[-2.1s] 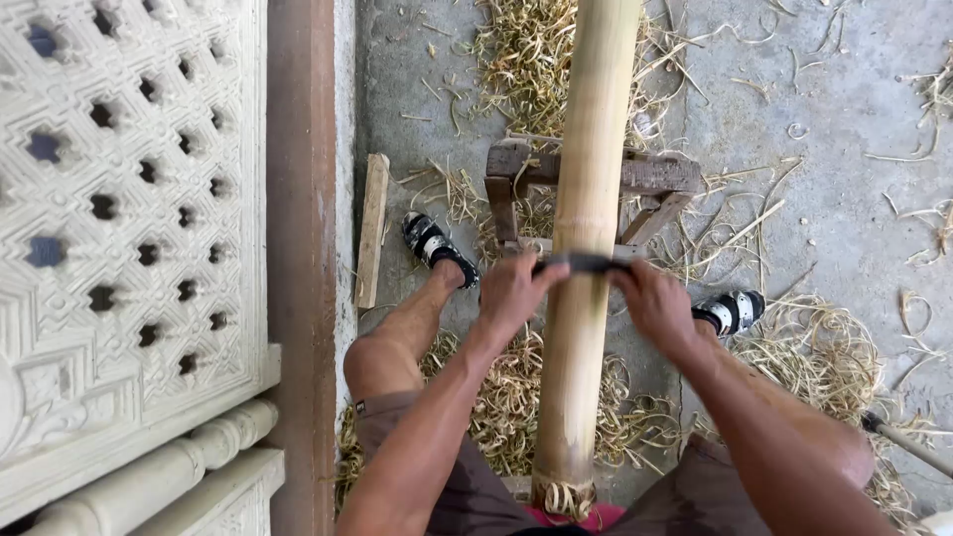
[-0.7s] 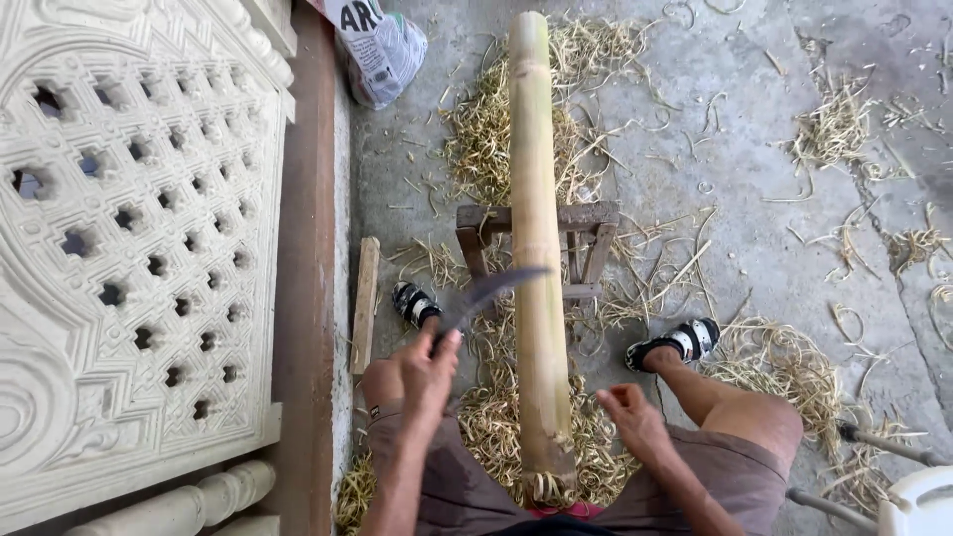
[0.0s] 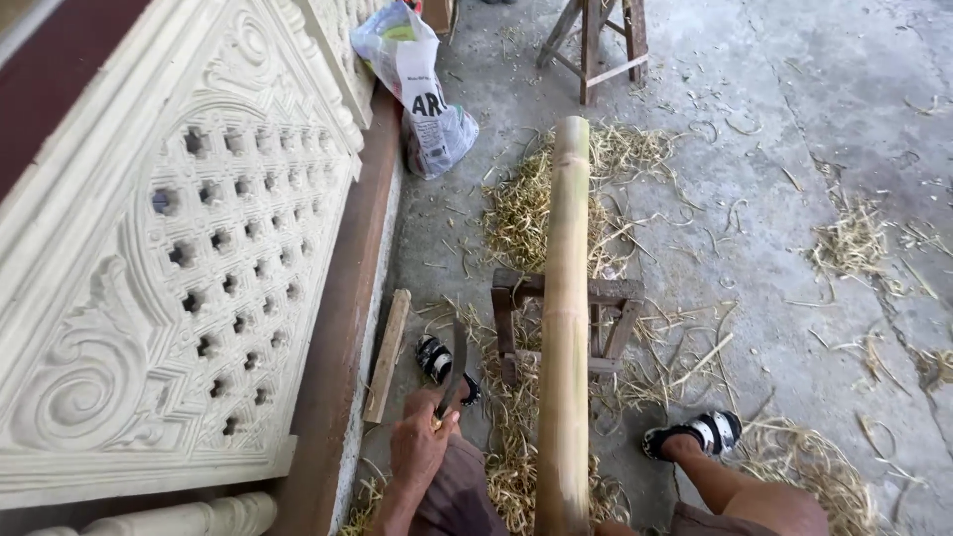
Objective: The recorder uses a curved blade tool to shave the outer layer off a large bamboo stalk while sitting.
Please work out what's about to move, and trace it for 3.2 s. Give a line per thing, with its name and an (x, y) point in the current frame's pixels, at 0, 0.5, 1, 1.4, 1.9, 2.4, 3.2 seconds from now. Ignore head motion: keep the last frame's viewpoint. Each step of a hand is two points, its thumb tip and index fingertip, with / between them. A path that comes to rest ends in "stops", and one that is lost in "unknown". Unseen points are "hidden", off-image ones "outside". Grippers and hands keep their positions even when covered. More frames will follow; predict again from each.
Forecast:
curved sickle blade: (457, 362) (457, 366) (452, 355) (451, 344) stops
large bamboo stalk: (566, 320) (557, 311) (566, 306) (564, 301) (563, 287) (563, 298) (557, 305)
left hand: (454, 416)/(439, 413) (453, 407)/(437, 407) (447, 397)/(433, 403) (441, 392)/(432, 394) (442, 386)/(433, 391) stops
right hand: (552, 521)/(566, 493) (559, 520)/(567, 516) (538, 411)/(585, 377) (544, 438)/(586, 437) (623, 402)/(668, 410) (536, 388)/(581, 376) (540, 437)/(587, 420)

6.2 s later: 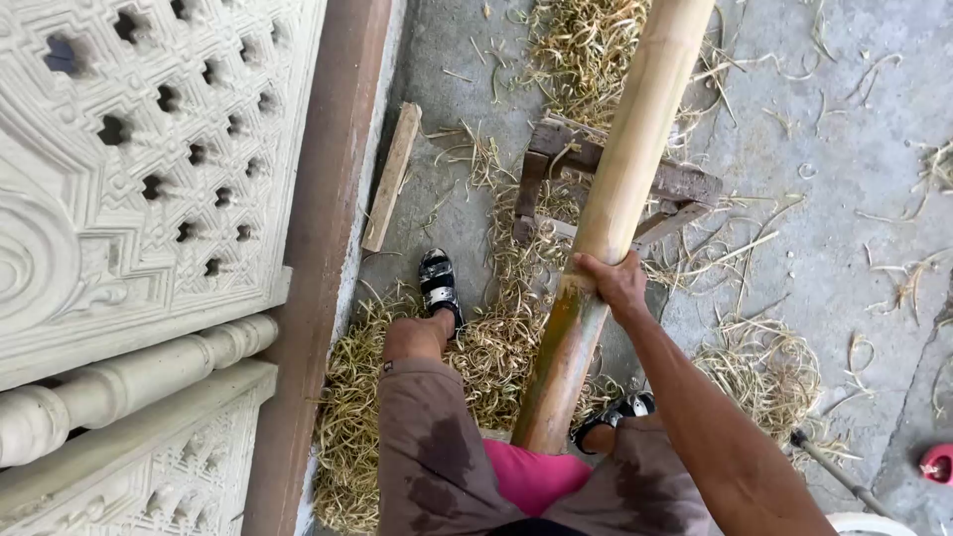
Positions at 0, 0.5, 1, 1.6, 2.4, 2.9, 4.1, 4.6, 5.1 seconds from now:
curved sickle blade: hidden hidden hidden (377, 337) (635, 296) (650, 292) (457, 291) stops
large bamboo stalk: (612, 216) (630, 251) (638, 261) (636, 270) (630, 265) (633, 262) (636, 279) (632, 279) (655, 269)
right hand: (577, 260)/(613, 259) (561, 357)/(626, 350) (561, 375)/(625, 368) (563, 380)/(624, 370) (562, 367)/(624, 358) (564, 365)/(626, 357) (547, 425)/(603, 411) (543, 420)/(607, 405) (586, 422)/(617, 400)

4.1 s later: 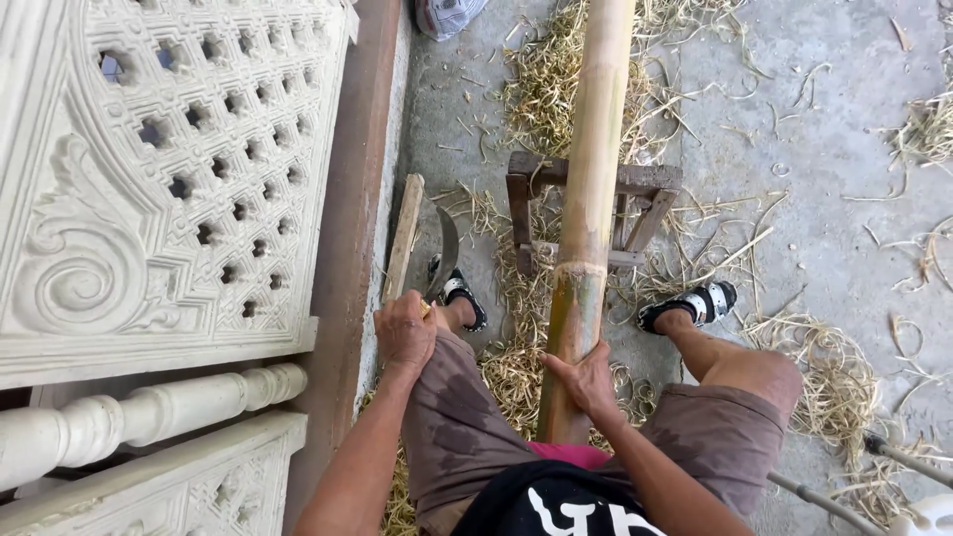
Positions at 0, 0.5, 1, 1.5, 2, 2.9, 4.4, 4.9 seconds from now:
curved sickle blade: (448, 253) (452, 252) (452, 256) (450, 253) (452, 252) (460, 248) (472, 260) (471, 259)
left hand: (435, 307)/(421, 303) (434, 303)/(422, 301) (435, 305)/(423, 303) (435, 307)/(420, 303) (438, 304)/(424, 303) (444, 299)/(430, 298) (455, 313)/(441, 311) (454, 310)/(440, 309)
right hand: (546, 356)/(595, 346) (542, 354)/(598, 341) (583, 359)/(610, 345) (710, 358)/(741, 345) (742, 347)/(773, 343) (744, 350)/(776, 348) (724, 337)/(746, 332) (736, 340)/(755, 338)

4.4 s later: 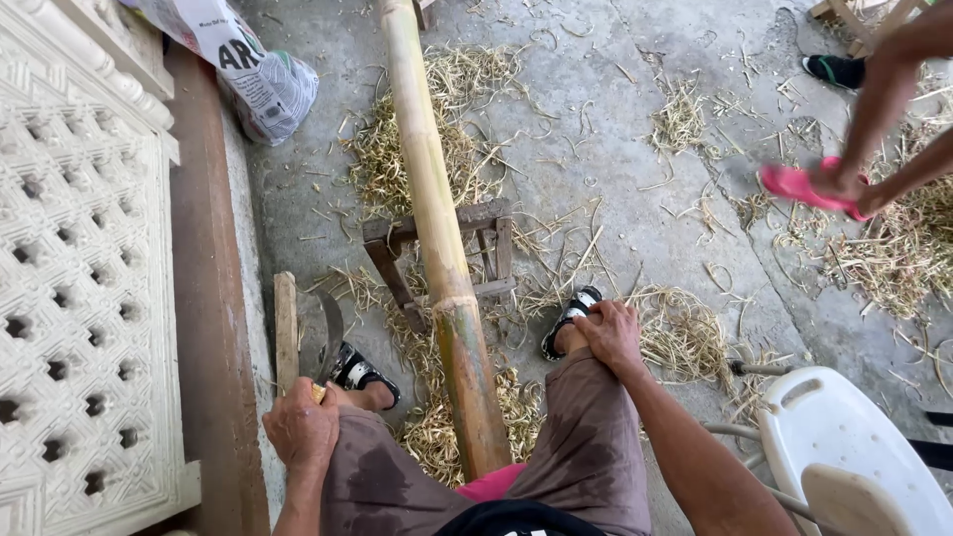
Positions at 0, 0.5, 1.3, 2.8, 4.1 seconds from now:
curved sickle blade: (334, 333) (332, 333) (309, 334) (445, 339) (426, 276)
left hand: (331, 391)/(315, 394) (329, 389)/(313, 393) (324, 375)/(303, 380) (416, 351)/(413, 365) (408, 282)/(391, 301)
right hand: (577, 322)/(593, 312) (588, 322)/(604, 315) (586, 325)/(603, 312) (482, 345)/(498, 352) (444, 281)/(465, 287)

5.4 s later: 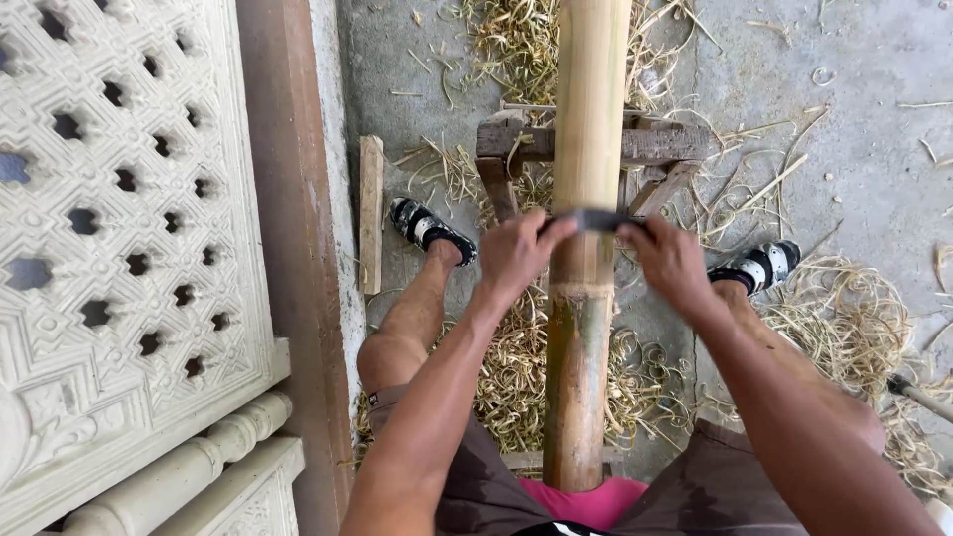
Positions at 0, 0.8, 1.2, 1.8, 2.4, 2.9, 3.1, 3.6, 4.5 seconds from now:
curved sickle blade: (596, 220) (595, 244) (612, 194) (625, 159) (611, 278) (615, 223) (595, 309) (593, 151) (584, 163)
left hand: (569, 232)/(541, 248) (571, 248)/(543, 264) (590, 205)/(559, 220) (598, 175)/(568, 192) (591, 281)/(561, 293) (583, 239)/(558, 252) (564, 303)/(544, 315) (561, 169)/(537, 182) (552, 177)/(534, 186)
right hand: (628, 235)/(640, 247) (631, 252)/(640, 263) (638, 203)/(651, 214) (653, 174)/(667, 182) (645, 289)/(647, 298) (647, 233)/(665, 245) (631, 313)/(640, 314) (626, 160)/(651, 170) (624, 166)/(645, 176)

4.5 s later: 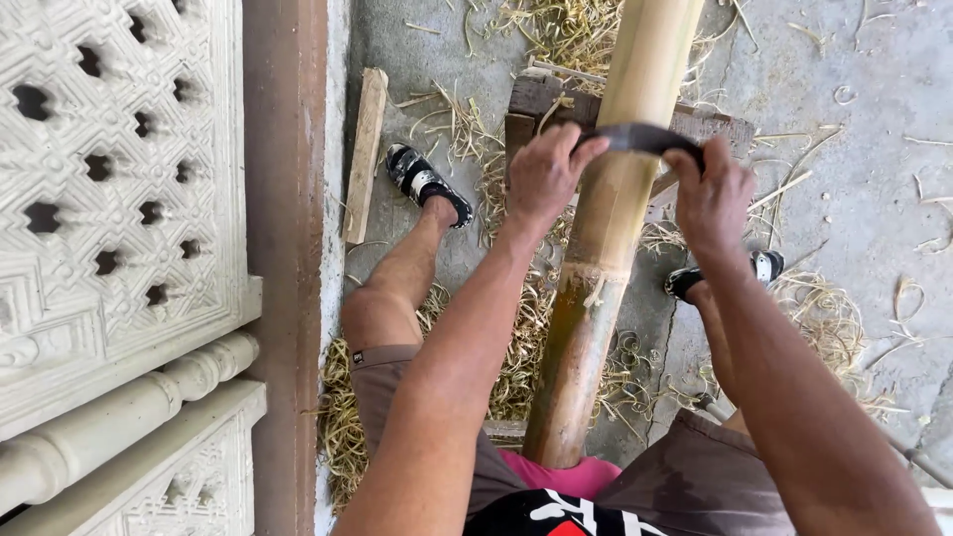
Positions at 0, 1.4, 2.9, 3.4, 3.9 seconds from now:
curved sickle blade: (636, 137) (628, 176) (595, 266) (625, 152) (630, 241)
left hand: (603, 146)/(575, 153) (596, 185)/(573, 189) (562, 261)/(548, 263) (590, 159)/(575, 160) (561, 254)/(552, 269)
right hand: (675, 149)/(692, 164) (670, 197)/(684, 218) (641, 278)/(661, 301) (673, 157)/(692, 184) (717, 306)/(718, 313)

